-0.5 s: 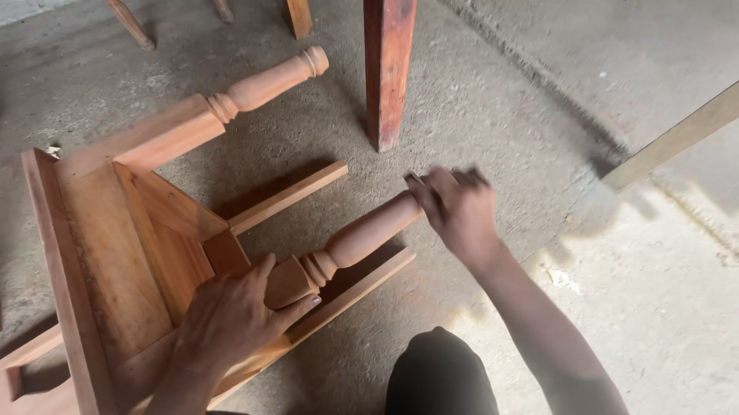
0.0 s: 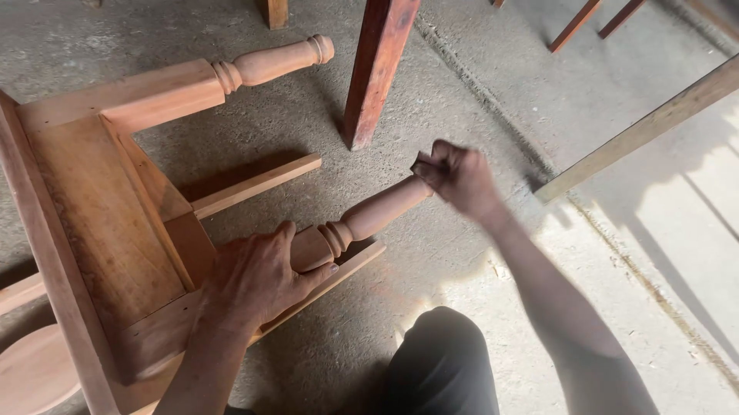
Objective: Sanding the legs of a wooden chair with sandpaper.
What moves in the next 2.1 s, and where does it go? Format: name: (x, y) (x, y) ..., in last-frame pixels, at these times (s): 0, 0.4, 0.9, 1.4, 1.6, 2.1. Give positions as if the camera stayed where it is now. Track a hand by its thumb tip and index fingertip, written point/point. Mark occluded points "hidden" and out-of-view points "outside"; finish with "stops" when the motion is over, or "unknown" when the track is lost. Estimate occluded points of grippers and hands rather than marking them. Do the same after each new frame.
small folded piece of sandpaper: (421, 165) (421, 174) (404, 156) (410, 151) (422, 160) (404, 153)
right hand: (413, 170)/(421, 177) (421, 167)/(436, 177) (396, 158)/(415, 160) (402, 156)/(416, 154) (411, 161)/(425, 165) (402, 157)/(414, 157)

